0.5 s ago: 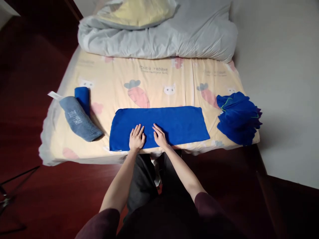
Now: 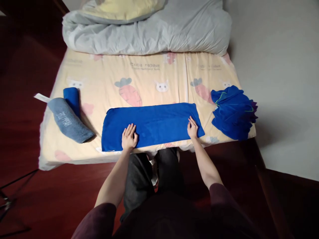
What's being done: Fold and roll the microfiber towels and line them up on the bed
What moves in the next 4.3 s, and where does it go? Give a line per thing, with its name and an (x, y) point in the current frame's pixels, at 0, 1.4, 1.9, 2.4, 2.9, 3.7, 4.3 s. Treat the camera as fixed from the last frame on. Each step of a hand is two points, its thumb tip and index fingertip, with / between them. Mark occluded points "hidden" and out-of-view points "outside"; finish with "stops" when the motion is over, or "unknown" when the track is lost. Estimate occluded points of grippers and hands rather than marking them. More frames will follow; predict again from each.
right hand: (189, 122)/(187, 118) (191, 124)/(191, 116) (191, 123)/(190, 117) (191, 123)/(190, 117) (191, 122)/(191, 117) (192, 109)/(195, 103) (192, 119)/(193, 112)

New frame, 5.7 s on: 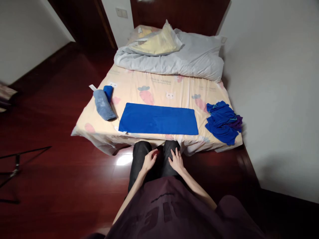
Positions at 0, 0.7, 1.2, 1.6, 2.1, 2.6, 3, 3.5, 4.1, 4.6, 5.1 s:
blue microfiber towel: (159, 119) (159, 119) (159, 119) (159, 119) (160, 116) (160, 118) (153, 113) (156, 112) (164, 135) (162, 122) (160, 96)
left hand: (157, 154)/(158, 150) (164, 136)/(162, 135) (161, 133)/(162, 130) (161, 134)/(161, 131) (158, 132)/(160, 131) (144, 126)/(146, 132) (118, 107)/(118, 112) (108, 85)/(108, 90) (126, 115)/(121, 117) (137, 94)/(133, 97) (136, 101)/(134, 102)
right hand: (170, 157)/(171, 150) (164, 110)/(162, 110) (161, 106)/(162, 107) (161, 104)/(161, 104) (162, 96)/(162, 96) (168, 84)/(170, 87) (180, 83)/(179, 83) (189, 96)/(191, 90) (201, 128)/(203, 120) (188, 105)/(190, 103) (183, 104)/(185, 102)

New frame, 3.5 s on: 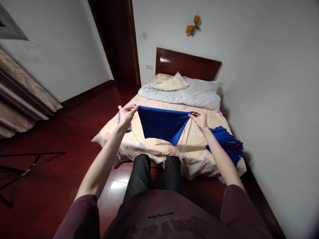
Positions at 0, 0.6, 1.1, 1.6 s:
blue microfiber towel: (164, 124) (168, 140) (167, 134) (167, 116)
left hand: (139, 105)/(137, 108) (145, 122)/(142, 124) (153, 112)/(149, 115) (150, 118)/(148, 119)
right hand: (187, 115)/(189, 112) (195, 137)/(198, 133) (187, 123)/(190, 122) (185, 124)/(186, 122)

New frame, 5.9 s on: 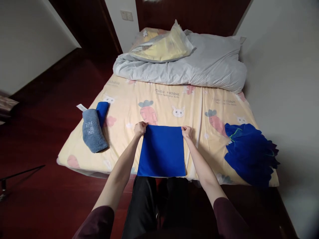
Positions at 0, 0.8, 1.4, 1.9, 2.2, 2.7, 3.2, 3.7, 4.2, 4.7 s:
blue microfiber towel: (163, 151) (164, 142) (164, 144) (164, 140) (164, 143) stops
left hand: (147, 123)/(146, 125) (148, 119)/(149, 118) (161, 132)/(158, 123) (159, 154)/(158, 144) (149, 167)/(146, 155) (142, 190)/(142, 176) (137, 197)/(141, 190) (143, 170)/(141, 163) (142, 167)/(142, 162) (144, 168)/(142, 166)
right hand: (182, 128)/(181, 128) (182, 123)/(184, 121) (170, 130)/(172, 123) (162, 150)/(162, 142) (179, 157)/(179, 148) (185, 171)/(187, 159) (182, 198)/(179, 194) (185, 177)/(186, 169) (182, 173)/(184, 166) (183, 170)/(183, 168)

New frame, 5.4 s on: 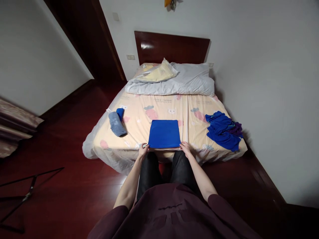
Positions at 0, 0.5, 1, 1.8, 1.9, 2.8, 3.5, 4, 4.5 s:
left hand: (150, 144)/(148, 144) (151, 143)/(150, 142) (151, 142)/(150, 140) (150, 140)/(148, 141) (149, 142)/(148, 143) (148, 142)/(149, 143) (149, 141)/(148, 143) (151, 145)/(152, 141) (152, 148)/(154, 142)

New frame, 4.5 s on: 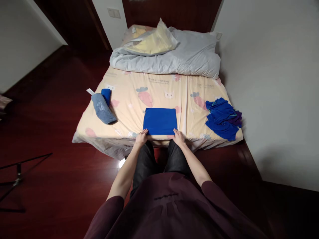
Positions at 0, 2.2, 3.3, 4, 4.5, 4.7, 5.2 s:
left hand: (147, 137)/(150, 130) (144, 133)/(144, 133) (144, 133)/(143, 131) (153, 139)/(156, 131) (149, 138)/(152, 129) (148, 136)/(151, 128) (146, 131)/(146, 128)

